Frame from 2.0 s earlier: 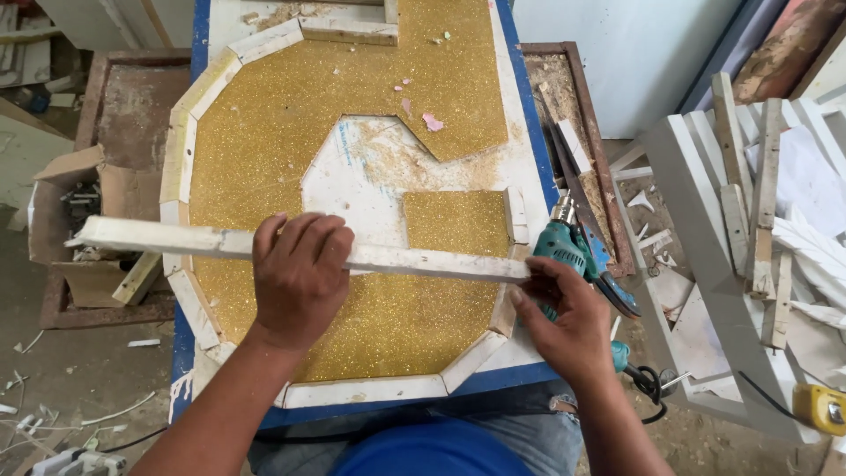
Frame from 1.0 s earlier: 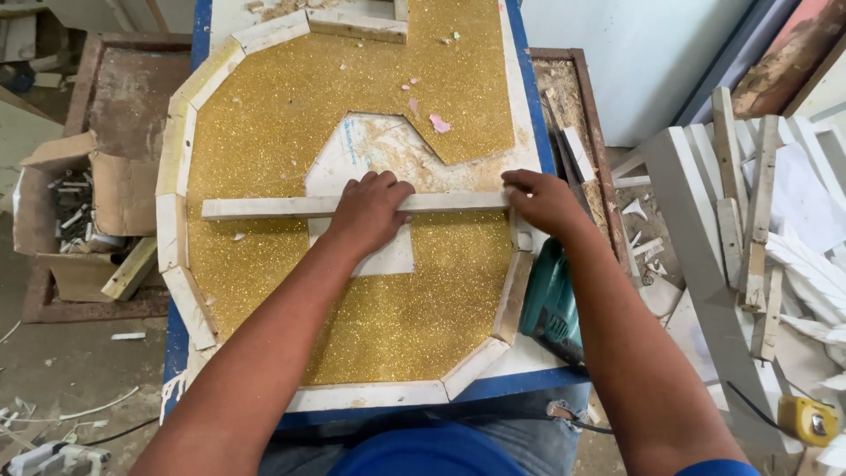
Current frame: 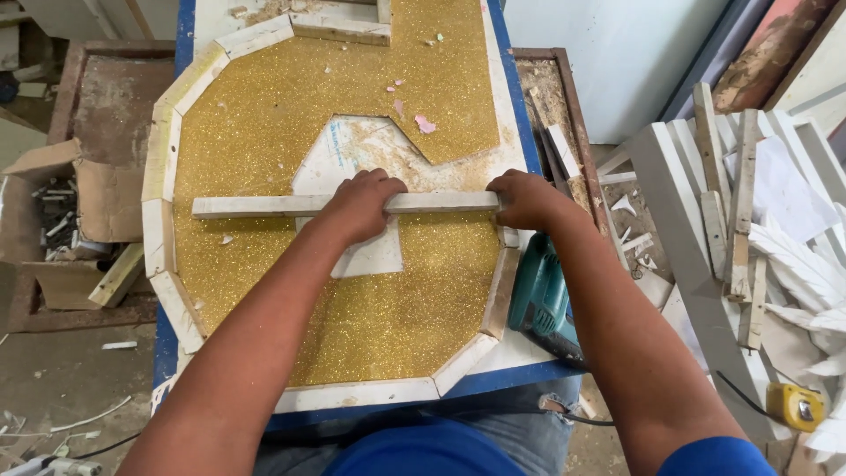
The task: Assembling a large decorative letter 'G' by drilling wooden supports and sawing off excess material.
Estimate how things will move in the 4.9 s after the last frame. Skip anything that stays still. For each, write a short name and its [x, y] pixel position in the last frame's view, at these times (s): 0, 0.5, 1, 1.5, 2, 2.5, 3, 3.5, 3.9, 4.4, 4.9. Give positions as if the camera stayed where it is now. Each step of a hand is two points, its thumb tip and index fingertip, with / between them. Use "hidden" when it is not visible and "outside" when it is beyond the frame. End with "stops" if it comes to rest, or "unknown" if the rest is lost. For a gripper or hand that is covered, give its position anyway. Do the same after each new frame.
hand saw with blue and orange handle: [555, 161] [555, 161] [555, 161] [555, 161] [555, 161] [555, 161] [555, 161] [555, 161] [555, 161] [555, 161] [591, 212]
right hand: [498, 215]/[487, 191] [492, 211]/[488, 196] [495, 211]/[488, 195] [493, 208]/[486, 191] [492, 202]/[488, 189] [494, 208]/[482, 189] [443, 211]/[438, 189] [441, 212]/[443, 195] [442, 211]/[444, 198] [595, 241]/[589, 221] [590, 294]/[587, 244]

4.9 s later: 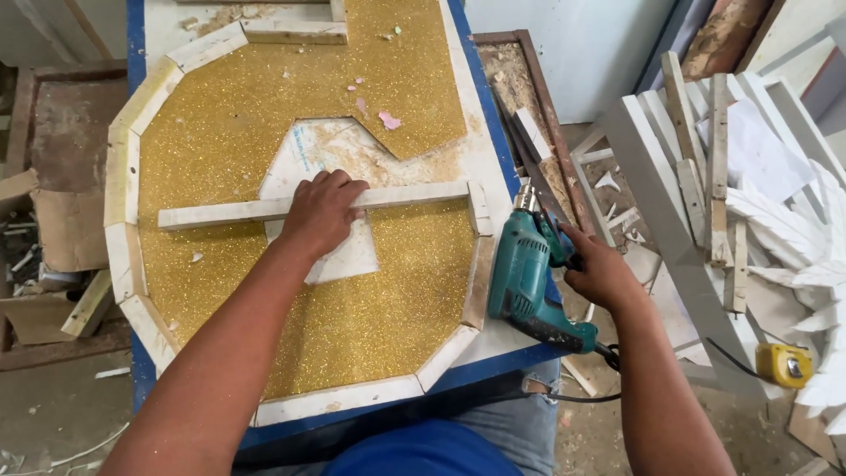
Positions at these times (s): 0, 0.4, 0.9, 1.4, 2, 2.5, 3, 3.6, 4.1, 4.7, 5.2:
hand saw with blue and orange handle: [546, 196] [543, 200] [508, 154] stops
right hand: [569, 277]/[562, 227] [566, 268]/[566, 224] [477, 200]/[469, 170] [465, 202]/[457, 182] [461, 201]/[461, 180] [459, 202]/[460, 181] [460, 203]/[461, 181] [459, 202]/[459, 183] [463, 203]/[457, 182] [463, 208]/[458, 185] [454, 200]/[456, 183]

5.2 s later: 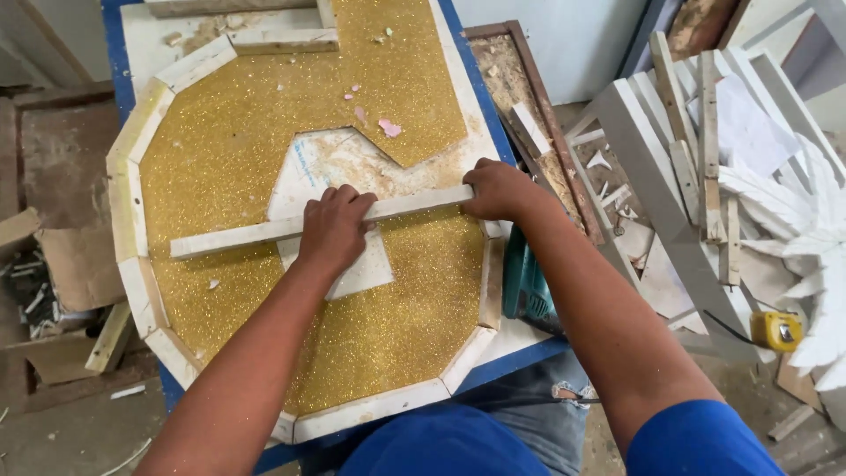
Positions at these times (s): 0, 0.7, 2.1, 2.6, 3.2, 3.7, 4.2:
hand saw with blue and orange handle: [531, 165] [549, 202] [380, 217] [374, 220] stops
right hand: [462, 207]/[461, 188] [577, 263]/[572, 209] [397, 313]/[401, 273] [395, 311]/[406, 268] [386, 318]/[395, 267] [386, 323]/[397, 270] [391, 323]/[395, 272]

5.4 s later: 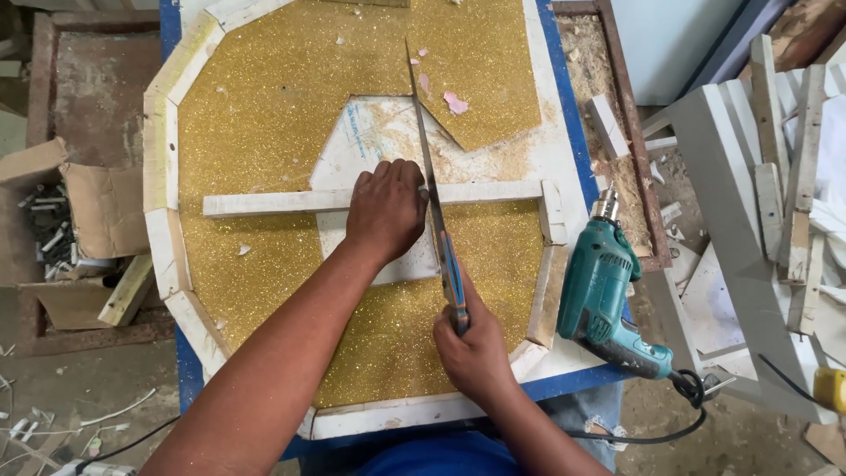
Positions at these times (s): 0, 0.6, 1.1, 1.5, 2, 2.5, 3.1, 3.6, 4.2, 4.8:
long white wooden strip: [374, 198] [375, 200] [375, 203] [370, 196] [370, 196] [375, 188] [374, 199] [365, 203] [447, 223] [442, 211]
hand saw with blue and orange handle: [434, 205] [435, 205] [435, 194] [472, 180] [520, 190] [529, 191] [502, 207] [633, 249] [763, 263] [723, 239]
short white wooden block: [607, 126] [607, 126] [607, 126] [607, 126] [607, 126] [607, 126] [607, 126] [607, 126] [607, 126] [626, 146]
left hand: [425, 191]/[416, 190] [425, 191]/[417, 190] [425, 189]/[418, 189] [416, 195]/[416, 191] [417, 201]/[417, 189] [417, 184]/[411, 188] [417, 205]/[417, 193] [418, 207]/[410, 195] [526, 213]/[496, 190] [631, 130]/[630, 115]
right hand: [443, 316]/[448, 264] [439, 322]/[457, 269] [443, 303]/[458, 255] [475, 321]/[484, 266] [508, 326]/[504, 324] [514, 330]/[524, 336] [498, 335]/[506, 332] [588, 401]/[593, 400] [717, 386]/[725, 366] unknown

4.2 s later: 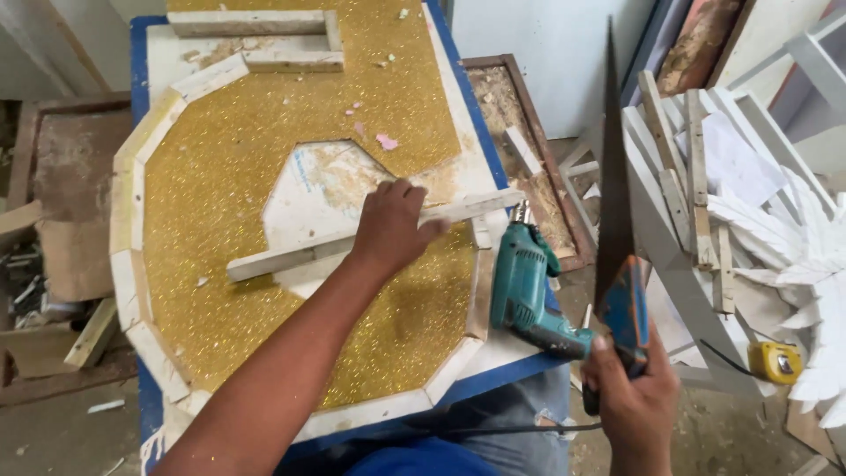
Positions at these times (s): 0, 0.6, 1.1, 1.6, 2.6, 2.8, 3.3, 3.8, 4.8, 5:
long white wooden strip: [378, 235] [373, 225] [373, 225] [373, 225] [341, 284] [334, 273] [357, 265] [348, 273] [373, 281] [372, 282]
hand saw with blue and orange handle: [616, 231] [592, 220] [576, 211] [357, 150] [318, 198] [429, 189] [462, 301] [469, 304] [487, 292] [485, 287]
short white wooden block: [522, 151] [538, 164] [478, 112] [345, 270] [359, 257] [362, 254] [362, 254] [362, 254] [386, 269] [375, 273]
left hand: [446, 221]/[421, 206] [540, 151]/[537, 139] [467, 113]/[462, 103] [337, 294]/[337, 289] [350, 293]/[344, 272] [353, 275]/[355, 258] [357, 268]/[347, 273] [355, 284]/[345, 270] [410, 315]/[380, 229] [429, 296]/[408, 238]

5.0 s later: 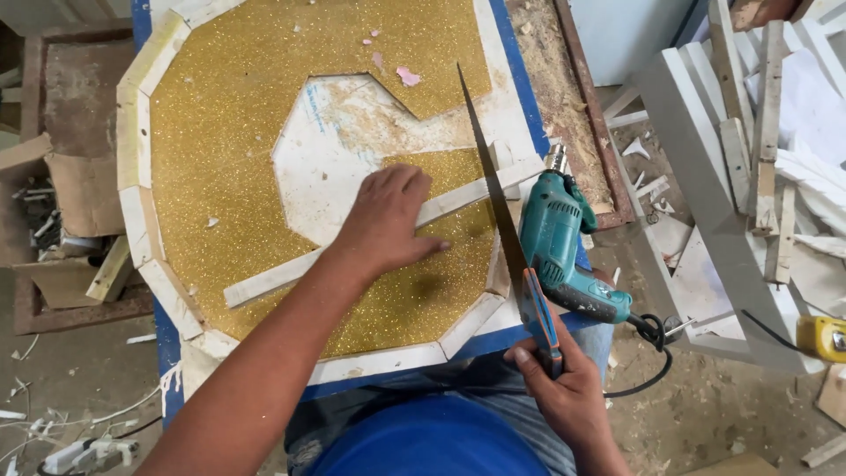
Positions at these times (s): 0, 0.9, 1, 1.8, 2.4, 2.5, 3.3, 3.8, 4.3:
long white wooden strip: [387, 229] [382, 206] stops
hand saw with blue and orange handle: [510, 238] [508, 230] [498, 236] [469, 261] [452, 221] [467, 259] [472, 268] [456, 232] [443, 198]
short white wooden block: [389, 218] [333, 237] stops
left hand: [448, 246]/[428, 182] [431, 191]/[417, 193] [429, 187]/[415, 193] [429, 187]/[415, 200] [430, 190]/[415, 202] [428, 189]/[414, 201] [427, 190]/[414, 201] [430, 187]/[414, 199] [427, 187]/[415, 209]
right hand: [518, 350]/[534, 296] [529, 336]/[539, 286] [530, 339]/[528, 290] [502, 368]/[504, 319] [481, 309]/[484, 268] [501, 357]/[503, 311] [506, 376]/[507, 325] [485, 322]/[483, 280] [470, 285]/[468, 243]

